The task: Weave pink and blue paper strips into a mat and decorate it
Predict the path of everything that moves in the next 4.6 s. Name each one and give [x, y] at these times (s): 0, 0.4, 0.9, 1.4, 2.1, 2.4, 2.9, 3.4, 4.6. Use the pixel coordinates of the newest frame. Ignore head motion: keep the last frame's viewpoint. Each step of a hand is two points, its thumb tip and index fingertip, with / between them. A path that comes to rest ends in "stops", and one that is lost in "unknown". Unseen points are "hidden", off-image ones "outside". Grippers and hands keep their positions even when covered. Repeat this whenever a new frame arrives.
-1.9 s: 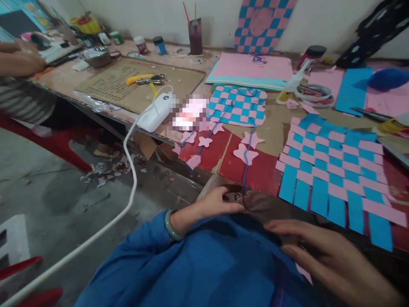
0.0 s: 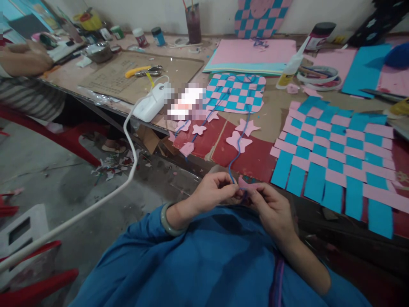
pink paper star: [243, 185] [242, 187] [244, 188] [241, 186] [258, 204] [243, 199] [227, 169] [226, 164] [234, 165]
blue yarn strand: [234, 159] [233, 159] [233, 159] [231, 159] [230, 158] [229, 159] [228, 153] [228, 151] [235, 152]
left hand: [245, 189]/[237, 190] [244, 193]/[239, 191] [241, 191]/[240, 192] [240, 183]/[231, 188] [222, 175]/[215, 177] [224, 184]/[214, 184] [225, 178]/[214, 179] [223, 182]/[218, 185] [222, 167]/[214, 169]
right hand: [248, 188]/[243, 192] [246, 190]/[241, 193] [246, 191]/[241, 194] [246, 191]/[242, 194] [261, 205]/[261, 209] [247, 195]/[244, 205] [224, 163]/[224, 171] [229, 161]/[227, 156] [235, 158]/[236, 163]

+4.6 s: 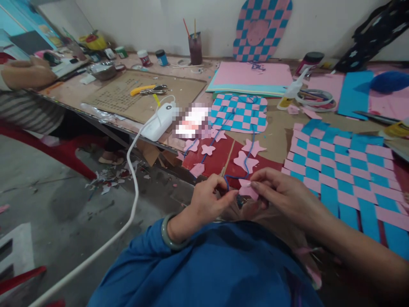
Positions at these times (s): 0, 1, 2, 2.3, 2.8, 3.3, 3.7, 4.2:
pink paper star: [248, 188] [248, 187] [236, 182] [236, 183] [239, 182] [237, 182] [238, 180] [238, 178]
blue yarn strand: [247, 174] [246, 173] [247, 171] [246, 170] [246, 168] [245, 163] stops
left hand: [236, 190]/[226, 192] [225, 178]/[226, 174] [230, 192]/[231, 191] [240, 199]/[232, 188] [236, 187]/[234, 186] [233, 186]/[229, 187] [232, 184]/[233, 184] [236, 190]/[234, 186]
right hand: [250, 182]/[249, 185] [262, 190]/[252, 187] [245, 191]/[239, 183] [246, 193]/[239, 184] [248, 189]/[241, 180] [242, 183]/[235, 179] [244, 181]/[237, 181] [249, 180]/[239, 176]

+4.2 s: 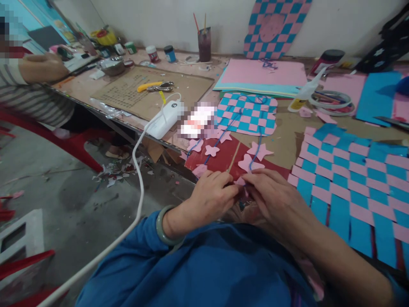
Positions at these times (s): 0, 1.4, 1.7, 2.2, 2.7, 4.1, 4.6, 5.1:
pink paper star: [242, 182] [248, 185] [247, 182] [246, 186] [246, 185] [260, 194] stops
blue yarn strand: [251, 165] [250, 167] [251, 164] [252, 165] [257, 163] [260, 173] [261, 161] [261, 152]
left hand: [239, 194]/[237, 190] [253, 194]/[243, 190] [252, 195]/[242, 190] [239, 199]/[239, 191] [241, 201]/[237, 191] [245, 186]/[237, 184] [269, 179]/[262, 167] [267, 184]/[257, 172]
right hand: [253, 186]/[242, 180] [269, 155]/[260, 152] [260, 191]/[249, 186] [254, 190]/[246, 188] [254, 190]/[246, 185] [304, 191]/[296, 191] unknown

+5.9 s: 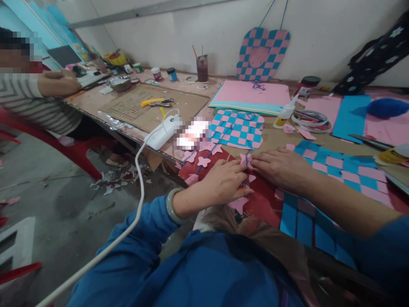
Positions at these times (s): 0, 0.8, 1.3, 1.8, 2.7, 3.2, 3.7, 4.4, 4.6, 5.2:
pink paper butterfly: [250, 179] [247, 171] [248, 173] hidden hidden [241, 171] stops
blue yarn strand: [247, 163] [245, 164] [246, 161] [246, 163] [239, 180] [237, 178] [236, 174] [237, 170] stops
left hand: [252, 192]/[243, 180] [250, 178]/[243, 171] [248, 174]/[241, 178] [240, 174]/[240, 175] [241, 163]/[239, 163] [241, 157]/[240, 159] [241, 155]/[241, 157] [239, 150]/[240, 154] [239, 148]/[239, 153] [237, 146]/[237, 151]
right hand: [255, 168]/[250, 165] [256, 165]/[250, 163] [255, 162]/[254, 162] [247, 176]/[246, 178] [252, 160]/[256, 161] [250, 159]/[250, 157] [248, 156]/[252, 157] [250, 159]/[252, 159] [251, 160]/[252, 160] [257, 160]/[258, 160]

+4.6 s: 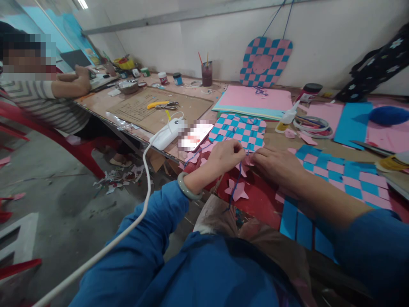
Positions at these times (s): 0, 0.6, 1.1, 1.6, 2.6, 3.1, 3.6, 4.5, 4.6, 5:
pink paper star: [250, 159] [252, 160] [262, 165] [267, 171] [270, 165] hidden hidden hidden [352, 148] hidden
pink paper butterfly: [243, 169] [243, 169] [243, 169] [249, 171] [248, 173] [251, 174] [258, 179] stops
blue yarn strand: [240, 171] [239, 170] [246, 169] [247, 169] [250, 168] [249, 168] [258, 169] [260, 167] [259, 168] [256, 169]
left hand: [241, 151]/[241, 155] [239, 149]/[239, 153] [239, 150]/[239, 154] [245, 159]/[248, 151] [247, 177]/[242, 175] [243, 165]/[242, 168] [257, 165]/[249, 166] [257, 168]/[253, 166] [258, 163]/[254, 165] [241, 175]/[250, 179]
right hand: [253, 162]/[254, 163] [259, 163]/[260, 163] [274, 166]/[274, 169] [278, 169]/[279, 174] [281, 163]/[281, 166] [277, 163]/[275, 164] [286, 159]/[283, 159] unknown

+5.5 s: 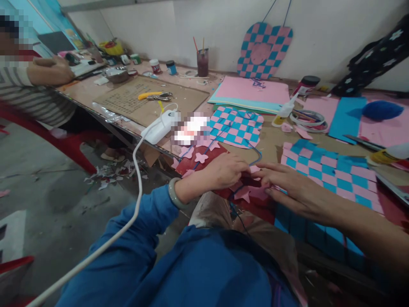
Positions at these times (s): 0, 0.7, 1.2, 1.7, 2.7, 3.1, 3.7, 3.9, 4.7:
pink paper star: hidden [268, 181] [248, 219] [252, 224] [258, 161] [256, 160] [241, 159] [239, 157] [237, 155]
pink paper butterfly: [254, 171] [254, 173] [254, 170] [242, 177] stops
blue yarn strand: [253, 163] [253, 164] [248, 171] [241, 173] [238, 175] [240, 172] [232, 170] [230, 173] [228, 174]
left hand: [238, 170]/[248, 176] [241, 173]/[248, 176] [237, 167]/[250, 170] [235, 166]/[244, 169] [247, 157]/[246, 161] [248, 154]/[248, 158] [238, 154]/[234, 161] [233, 158]/[232, 163] [230, 159]/[229, 161]
right hand: [266, 186]/[259, 190] [273, 177]/[270, 181] [260, 216]/[252, 219] [266, 220]/[254, 222] [264, 166]/[264, 163] [263, 165]/[262, 162] [249, 159]/[243, 160] [247, 159]/[241, 159] [244, 160]/[238, 159]

